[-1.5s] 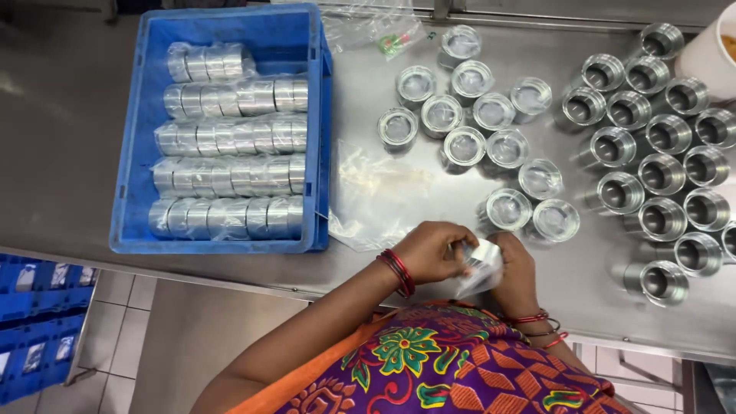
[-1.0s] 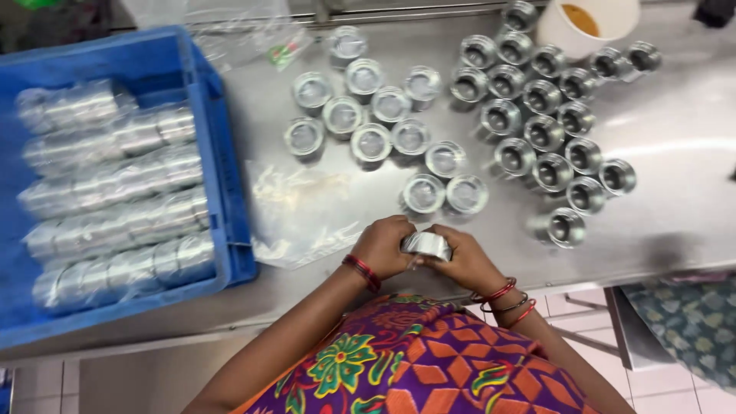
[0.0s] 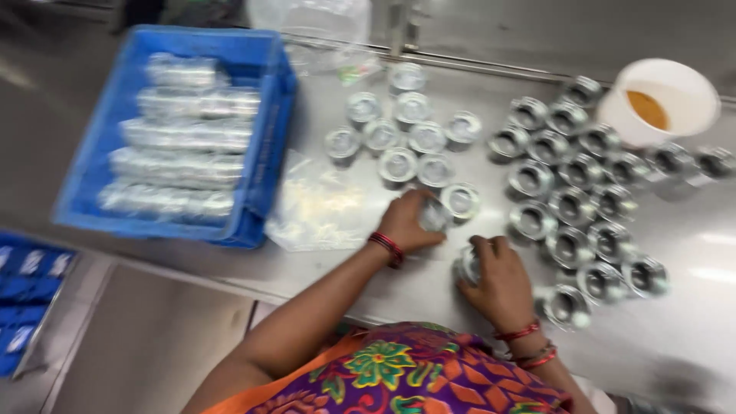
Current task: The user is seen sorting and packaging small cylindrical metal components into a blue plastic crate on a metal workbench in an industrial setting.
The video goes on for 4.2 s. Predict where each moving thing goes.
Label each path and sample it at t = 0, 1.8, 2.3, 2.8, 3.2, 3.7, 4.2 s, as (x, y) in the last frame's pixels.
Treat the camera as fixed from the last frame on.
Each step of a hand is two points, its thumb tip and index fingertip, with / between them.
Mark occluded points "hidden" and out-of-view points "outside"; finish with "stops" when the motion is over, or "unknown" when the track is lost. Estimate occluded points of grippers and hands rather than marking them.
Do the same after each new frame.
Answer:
metal ring in clear wrap: (470, 265) (326, 188) (294, 147) (275, 129) (241, 102) (231, 62) (239, 62)
metal ring in clear wrap: (434, 214) (280, 169) (261, 126) (230, 110) (182, 95) (177, 53) (187, 52)
metal ring in clear wrap: hidden (300, 179) (273, 136) (248, 117) (203, 94) (195, 54) (206, 54)
right hand: (462, 277)/(475, 238) (287, 214)/(318, 167) (257, 171)/(283, 128) (219, 141)/(249, 106) (174, 114)/(199, 65) (189, 75)/(187, 23) (228, 59)/(224, 48)

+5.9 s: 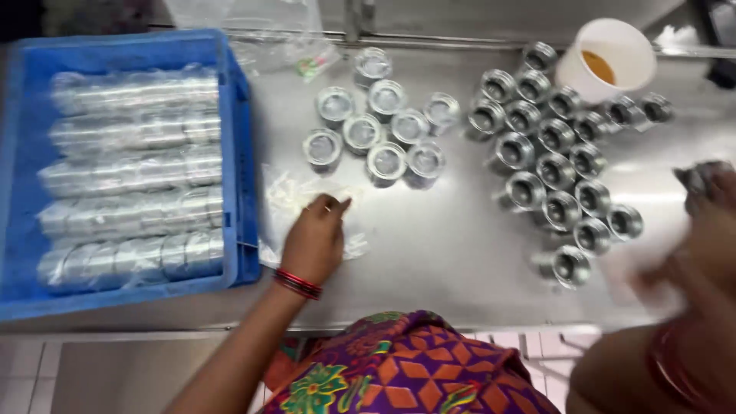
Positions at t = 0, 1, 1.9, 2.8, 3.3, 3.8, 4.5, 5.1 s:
shiny metal ring: (523, 192) (537, 187) (514, 264) (455, 276) (461, 271) (550, 228) (482, 192) (482, 192)
shiny metal ring: (568, 267) (568, 267) (568, 267) (568, 267) (568, 267) (568, 267) (503, 255) (464, 253)
small clear plastic bag: hidden hidden (433, 231) (428, 266) (466, 275) (562, 232) (482, 192) (482, 192)
small clear plastic bag: hidden hidden hidden hidden hidden hidden (401, 260) (421, 264)
left hand: (337, 225)/(350, 203) (367, 223)/(364, 221) (398, 247)/(397, 242) (372, 229)/(372, 225) unknown
right hand: (660, 287)/(672, 174) (513, 214)/(533, 171) (465, 277)/(489, 237) (416, 262)/(420, 248) (422, 271)/(425, 243) (489, 272)/(495, 236) (479, 267)/(529, 242) (410, 294)/(418, 232)

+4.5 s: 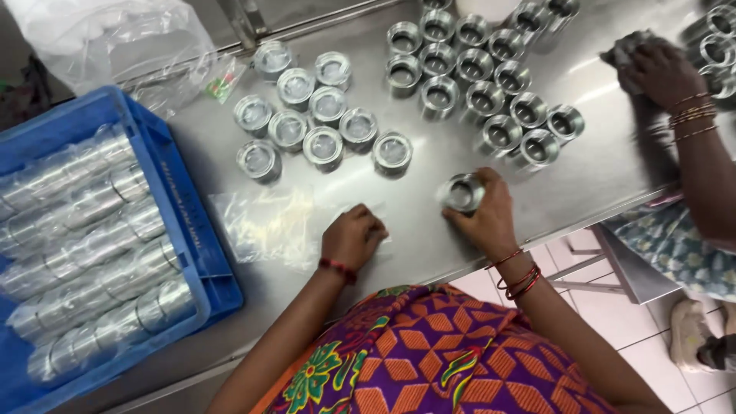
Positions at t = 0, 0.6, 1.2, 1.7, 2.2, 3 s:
shiny metal ring: (463, 193) (425, 205) (382, 219) (410, 188) (396, 169) (396, 169)
small clear plastic bag: (366, 233) (373, 230) (381, 219) (409, 187) (396, 169) (396, 169)
small clear plastic bag: hidden hidden hidden (273, 212) (316, 235) (368, 233)
left hand: (385, 236)/(381, 232) (368, 211)/(364, 212) (369, 224)/(372, 207) (303, 228)/(299, 220) (366, 227)/(360, 219) (354, 213)/(350, 210)
right hand: (445, 213)/(481, 172) (385, 261)/(372, 201) (385, 242)/(384, 215) (414, 212)/(411, 189) (482, 169)/(502, 124) (372, 255)/(351, 207)

